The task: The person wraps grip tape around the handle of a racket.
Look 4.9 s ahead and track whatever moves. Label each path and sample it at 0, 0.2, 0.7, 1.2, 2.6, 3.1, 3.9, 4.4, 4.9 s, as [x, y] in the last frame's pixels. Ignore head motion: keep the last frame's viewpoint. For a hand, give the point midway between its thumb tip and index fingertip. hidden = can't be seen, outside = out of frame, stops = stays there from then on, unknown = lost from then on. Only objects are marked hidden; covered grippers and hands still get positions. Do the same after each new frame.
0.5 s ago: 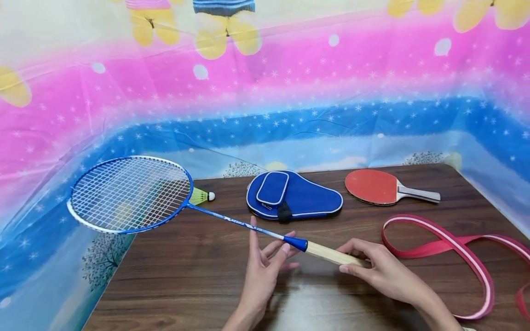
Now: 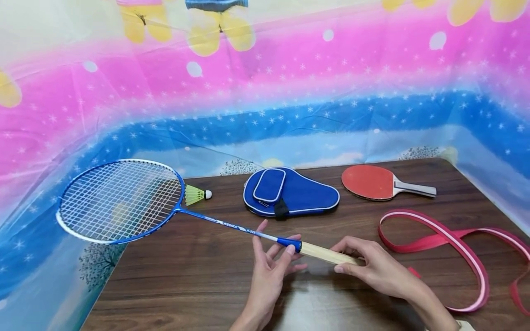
blue and white badminton racket: [223, 223] [220, 224] [217, 225] [217, 233] [217, 228] [218, 227] [207, 229] stops
red grip tape: [448, 236] [448, 236] [448, 236] [448, 236] [448, 236] [448, 232] [448, 232] [444, 233] [434, 229]
left hand: [273, 229] [273, 229] [277, 231] [280, 238] [268, 234] [268, 233] [259, 230] stops
right hand: [326, 257] [325, 259] [323, 266] [322, 266] [332, 258] [398, 259] [341, 233] [326, 238] [320, 242]

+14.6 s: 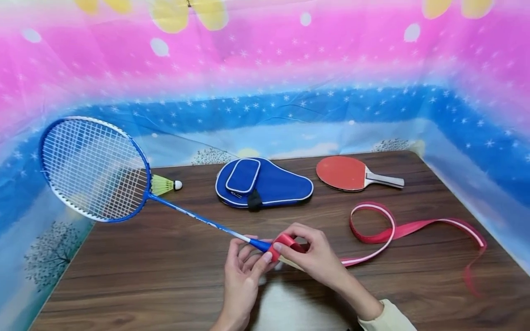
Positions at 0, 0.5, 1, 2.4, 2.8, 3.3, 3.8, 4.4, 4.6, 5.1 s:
red grip tape: [393, 232] [390, 229] [389, 229] [388, 228] [389, 228] [389, 229] [385, 230] [382, 230] [382, 230] [378, 231]

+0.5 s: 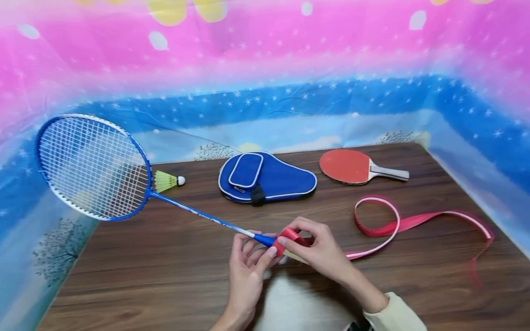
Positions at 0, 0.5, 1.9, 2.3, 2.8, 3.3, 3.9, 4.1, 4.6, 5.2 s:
blue and white badminton racket: [195, 212] [194, 211] [195, 210] [195, 210] [196, 207] [196, 209] [195, 210] [195, 211] [196, 211] [190, 222]
red grip tape: [397, 224] [397, 224] [395, 224] [396, 224] [396, 225] [392, 226] [389, 227] [390, 226] [385, 228] [390, 226]

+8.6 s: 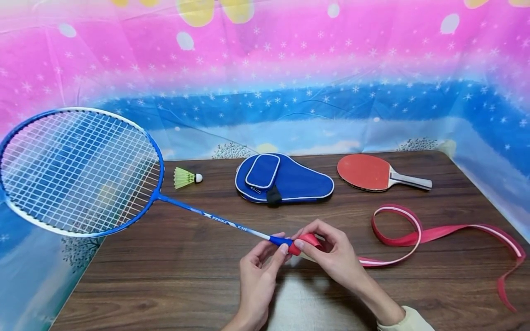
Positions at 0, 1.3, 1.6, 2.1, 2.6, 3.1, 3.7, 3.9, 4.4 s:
blue and white badminton racket: [208, 216] [202, 222] [205, 222] [208, 219] [208, 218] [209, 219] [213, 216] [216, 206] [214, 202]
left hand: [279, 235] [283, 238] [284, 240] [284, 242] [286, 243] [287, 243] [286, 239] [284, 237] [285, 233]

